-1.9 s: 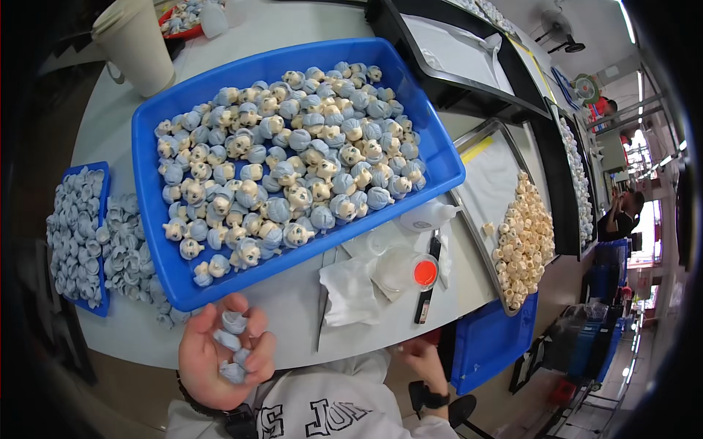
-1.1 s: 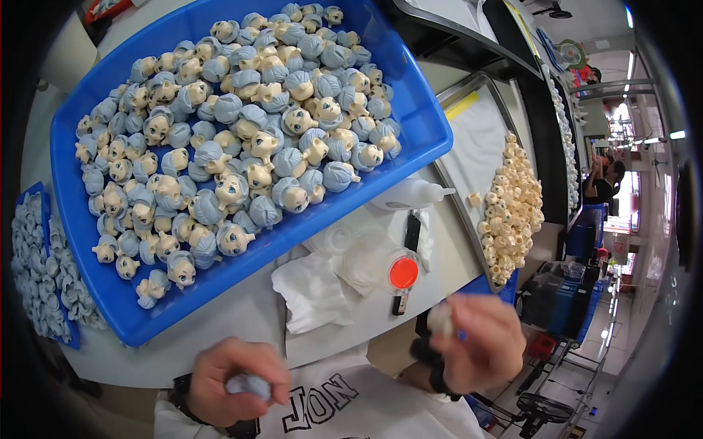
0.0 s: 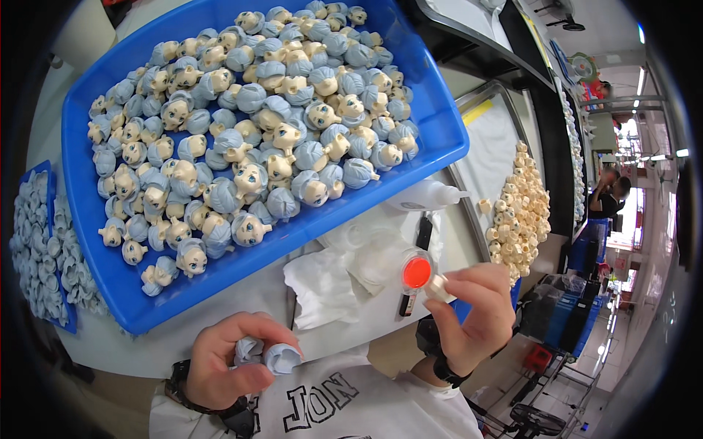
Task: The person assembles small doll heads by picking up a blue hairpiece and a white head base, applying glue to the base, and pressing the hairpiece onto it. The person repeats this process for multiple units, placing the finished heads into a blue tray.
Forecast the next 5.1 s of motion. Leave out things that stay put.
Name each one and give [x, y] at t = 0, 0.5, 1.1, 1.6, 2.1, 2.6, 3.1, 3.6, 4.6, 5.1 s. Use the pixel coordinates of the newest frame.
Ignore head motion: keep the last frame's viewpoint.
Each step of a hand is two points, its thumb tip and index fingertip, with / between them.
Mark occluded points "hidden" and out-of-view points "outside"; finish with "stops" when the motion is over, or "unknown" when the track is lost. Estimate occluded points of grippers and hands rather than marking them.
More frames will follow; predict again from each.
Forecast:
cream doll head base: [437, 288] [311, 364] [327, 368] [325, 371] [311, 385] hidden hidden hidden hidden hidden
cream doll head base: [484, 205] [484, 205] [484, 205] [484, 205] [484, 205] [486, 205] outside [364, 381] [429, 280] [381, 373]
light blue doll hairpiece: [282, 358] [300, 353] [315, 360] [314, 378] [287, 374] hidden hidden hidden hidden hidden
light blue doll hairpiece: hidden hidden hidden hidden hidden [229, 346] [314, 389] [292, 363] [293, 350] [308, 352]
light blue doll hairpiece: [248, 351] [253, 351] [267, 358] [253, 368] [239, 379] [222, 390] hidden hidden [248, 356] [254, 357]
left hand: [271, 373]/[289, 337] [294, 371]/[304, 343] [315, 380]/[315, 353] [304, 360]/[312, 375] [305, 389]/[310, 374] [205, 353]/[237, 309] [308, 401]/[338, 362] [276, 351]/[309, 340] [278, 364]/[284, 313] [301, 373]/[305, 331]
right hand: [426, 305]/[451, 288] [317, 365]/[322, 358] [317, 370]/[327, 365] [293, 377]/[309, 338] [333, 428]/[328, 361] [489, 209]/[488, 196] outside [347, 388]/[352, 391] [428, 295]/[441, 269] [374, 373]/[400, 363]

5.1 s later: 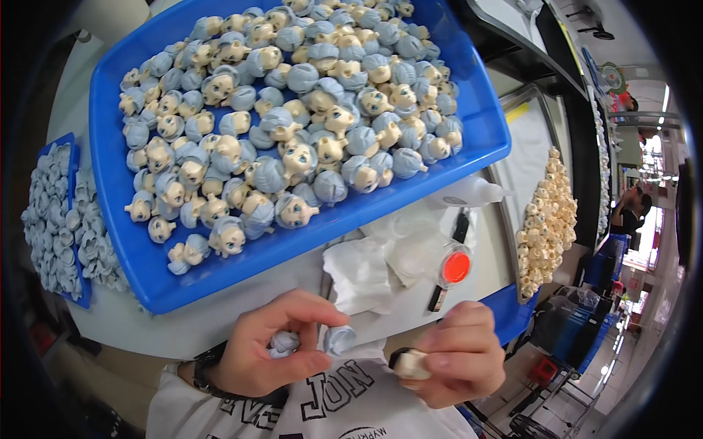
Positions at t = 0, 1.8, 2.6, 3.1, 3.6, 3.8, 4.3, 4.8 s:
cream doll head base: hidden hidden hidden [521, 231] [533, 282] [499, 303] [328, 364] [326, 369]
light blue doll hairpiece: hidden [255, 360] [282, 331] [295, 317] [308, 348] [317, 352] [304, 355] [303, 363]
light blue doll hairpiece: [282, 344] hidden hidden [273, 350] [287, 367] hidden hidden hidden
left hand: [330, 361]/[338, 319] [250, 381]/[249, 337] [298, 375]/[317, 353] [265, 319]/[300, 283] [290, 344]/[308, 332] [317, 367]/[329, 341] [325, 387]/[329, 357] [330, 386]/[327, 369]
right hand: [403, 365]/[433, 355] outside unknown

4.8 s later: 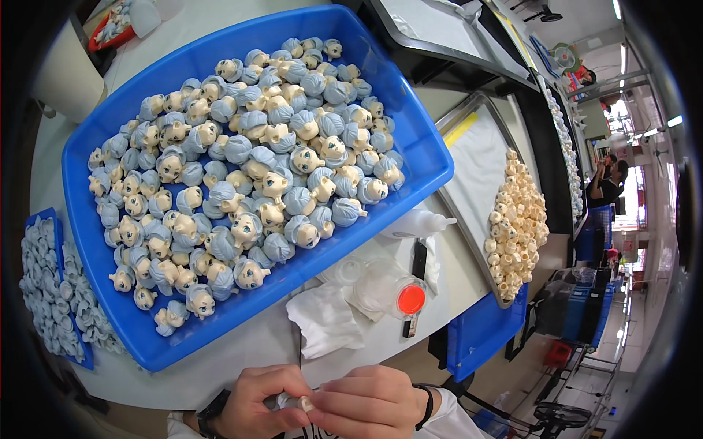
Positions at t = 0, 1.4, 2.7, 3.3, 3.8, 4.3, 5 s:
cream doll head base: [305, 405] [432, 331] [330, 414] [251, 376] hidden hidden hidden
light blue doll hairpiece: [286, 402] [309, 384] [321, 411] [267, 389] hidden hidden hidden
light blue doll hairpiece: hidden hidden hidden [259, 424] [233, 422] [218, 397] [260, 376]
left hand: [309, 420]/[311, 405] [303, 398]/[309, 364] [315, 420]/[317, 359] [219, 391]/[286, 373] [224, 432]/[207, 393] [183, 373]/[213, 386] [253, 387]/[249, 353]
right hand: [333, 417]/[325, 415] [412, 346]/[438, 337] [308, 426]/[316, 391] unknown

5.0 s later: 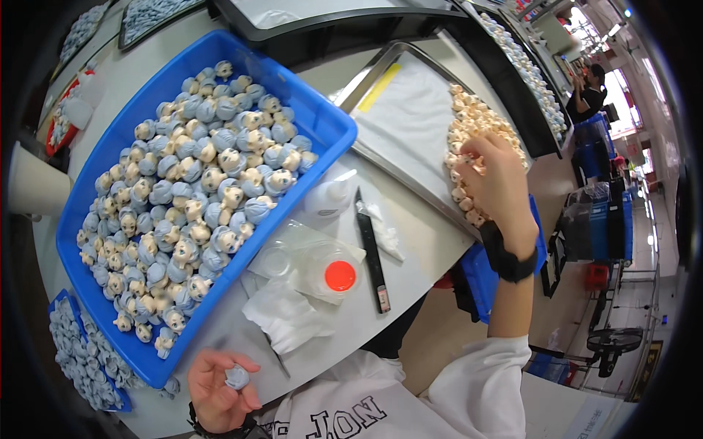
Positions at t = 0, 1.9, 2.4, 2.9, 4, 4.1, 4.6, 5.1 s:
cream doll head base: hidden hidden hidden hidden [341, 361] [358, 296] [344, 283] [357, 285]
light blue doll hairpiece: [236, 378] [261, 376] [260, 378] [281, 385] [289, 373] [285, 387] [279, 387] [276, 382]
left hand: [227, 388]/[226, 359] [258, 387]/[254, 372] [257, 387]/[257, 374] [280, 398]/[279, 361] [289, 398]/[297, 372] [278, 397]/[285, 368] [274, 405]/[274, 371] [277, 399]/[270, 364]

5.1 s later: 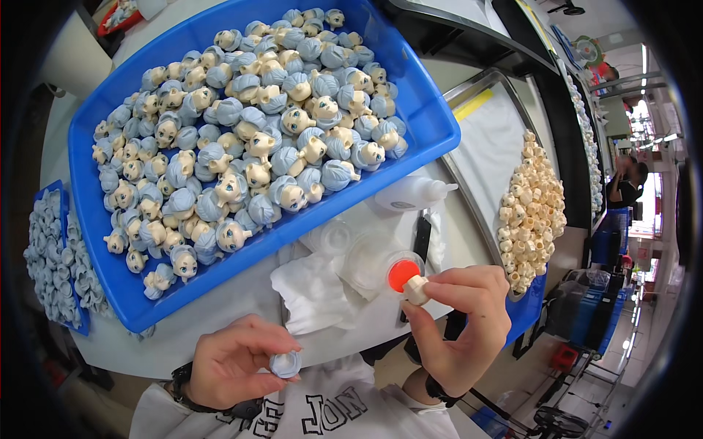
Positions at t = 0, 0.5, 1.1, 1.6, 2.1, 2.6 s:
cream doll head base: [416, 290] [304, 378] [308, 375] [264, 358] [159, 342] hidden
light blue doll hairpiece: [286, 363] [288, 368] [299, 365] [266, 344] [175, 349] hidden
left hand: [279, 382]/[286, 343] [266, 361]/[289, 342] [292, 373]/[306, 349] [256, 369]/[294, 341] [128, 316]/[213, 350] [114, 338]/[197, 327]
right hand: [416, 310]/[435, 293] [317, 377]/[316, 374] [308, 384]/[308, 364] outside unknown

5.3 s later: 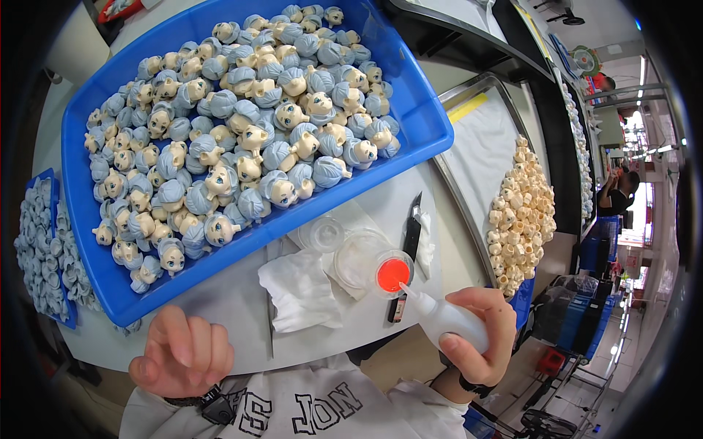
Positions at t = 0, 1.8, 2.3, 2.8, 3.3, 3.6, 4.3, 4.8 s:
white plastic glue bottle: [450, 323] [451, 322] [451, 323] [451, 323] [445, 317] [457, 302] [398, 212] [396, 211]
right hand: [444, 340]/[458, 297] [443, 338]/[455, 298] [442, 340]/[456, 297] [442, 337]/[456, 297] [431, 335]/[440, 290] [446, 316]/[455, 273] [427, 215]/[438, 182] [441, 346]/[448, 324]

